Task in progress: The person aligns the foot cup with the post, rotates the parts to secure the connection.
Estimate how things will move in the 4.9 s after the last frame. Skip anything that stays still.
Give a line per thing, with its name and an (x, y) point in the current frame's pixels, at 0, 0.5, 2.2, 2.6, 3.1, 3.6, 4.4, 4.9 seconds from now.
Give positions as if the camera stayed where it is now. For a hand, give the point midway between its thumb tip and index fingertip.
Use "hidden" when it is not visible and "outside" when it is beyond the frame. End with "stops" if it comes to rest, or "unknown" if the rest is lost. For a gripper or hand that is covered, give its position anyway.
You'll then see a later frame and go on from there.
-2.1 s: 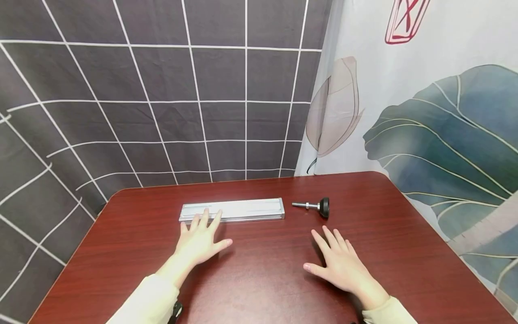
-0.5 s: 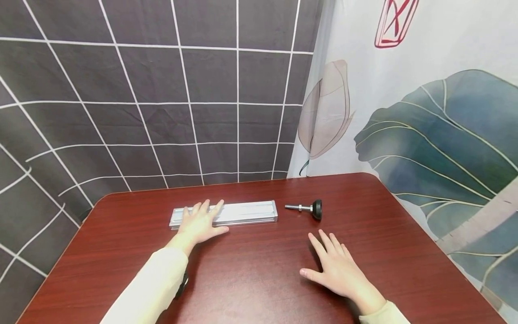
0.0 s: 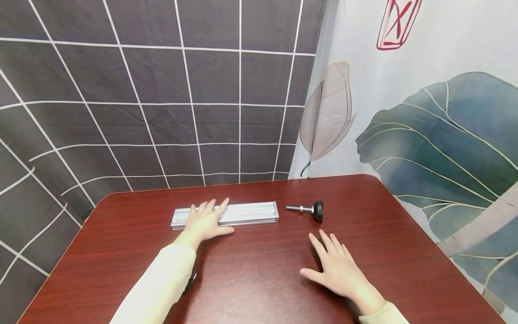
silver aluminum post: (227, 214) (227, 214) (226, 214) (226, 214) (227, 215) (228, 219) (230, 225) (232, 229)
left hand: (233, 214) (237, 215) (238, 216) (238, 216) (237, 217) (238, 220) (238, 228) (239, 231)

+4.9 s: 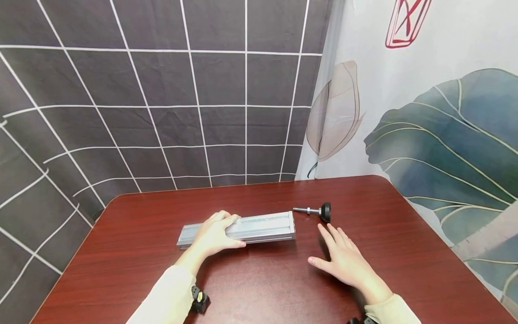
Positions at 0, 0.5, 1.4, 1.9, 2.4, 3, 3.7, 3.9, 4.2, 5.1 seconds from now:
silver aluminum post: (238, 230) (239, 233) (242, 239) (247, 239) (241, 238) (239, 237) stops
black foot cup with threaded stem: (319, 212) (319, 212) (319, 212) (319, 212) (319, 211) (325, 203) (331, 205) (332, 206) (331, 208) (326, 211)
left hand: (245, 232) (245, 235) (247, 241) (250, 242) (244, 242) (242, 240) stops
right hand: (318, 242) (326, 233) (331, 216) (329, 211) (327, 211) (334, 202) (341, 201) (342, 203) (340, 205) (335, 209)

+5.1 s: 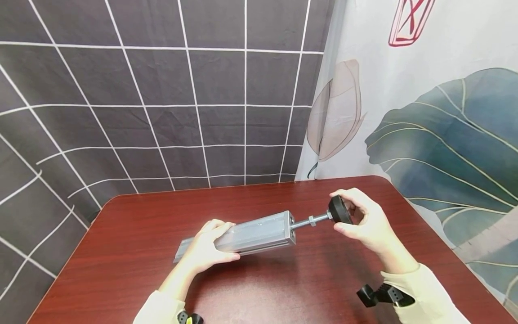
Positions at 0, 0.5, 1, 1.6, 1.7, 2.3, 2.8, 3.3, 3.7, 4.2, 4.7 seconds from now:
black foot cup with threaded stem: (328, 215) (326, 214) (327, 214) (327, 219) (327, 219) (329, 222) stops
right hand: (337, 212) (338, 207) (339, 204) (338, 212) (337, 212) (340, 216) (345, 223) (341, 232) (341, 226) (341, 215) (340, 216)

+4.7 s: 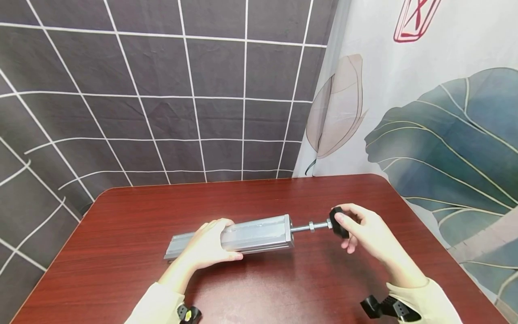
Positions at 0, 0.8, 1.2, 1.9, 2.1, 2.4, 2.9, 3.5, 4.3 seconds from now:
right hand: (338, 215) (347, 218) (346, 230) (346, 227) (346, 225) (345, 223) (346, 219) (344, 219) (350, 217)

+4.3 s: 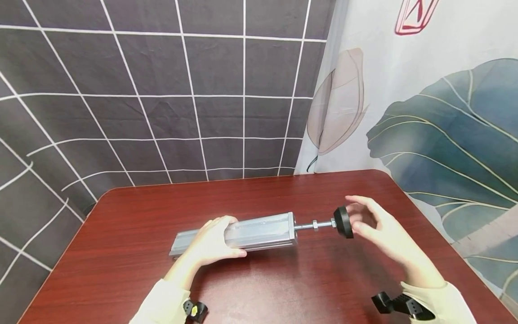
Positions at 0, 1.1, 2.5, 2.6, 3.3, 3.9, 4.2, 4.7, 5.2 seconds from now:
right hand: (352, 214) (347, 223) (345, 218) (345, 217) (346, 220) (345, 219) (350, 219) (347, 234) (346, 232)

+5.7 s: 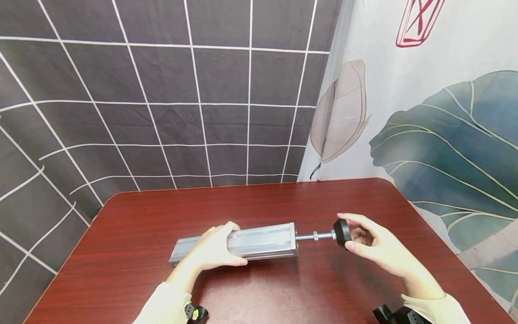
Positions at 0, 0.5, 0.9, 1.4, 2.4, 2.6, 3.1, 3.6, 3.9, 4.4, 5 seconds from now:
right hand: (347, 232) (347, 231) (348, 229) (347, 228) (350, 242) (349, 240) (348, 234) (348, 232) (349, 229) (352, 237) (350, 232)

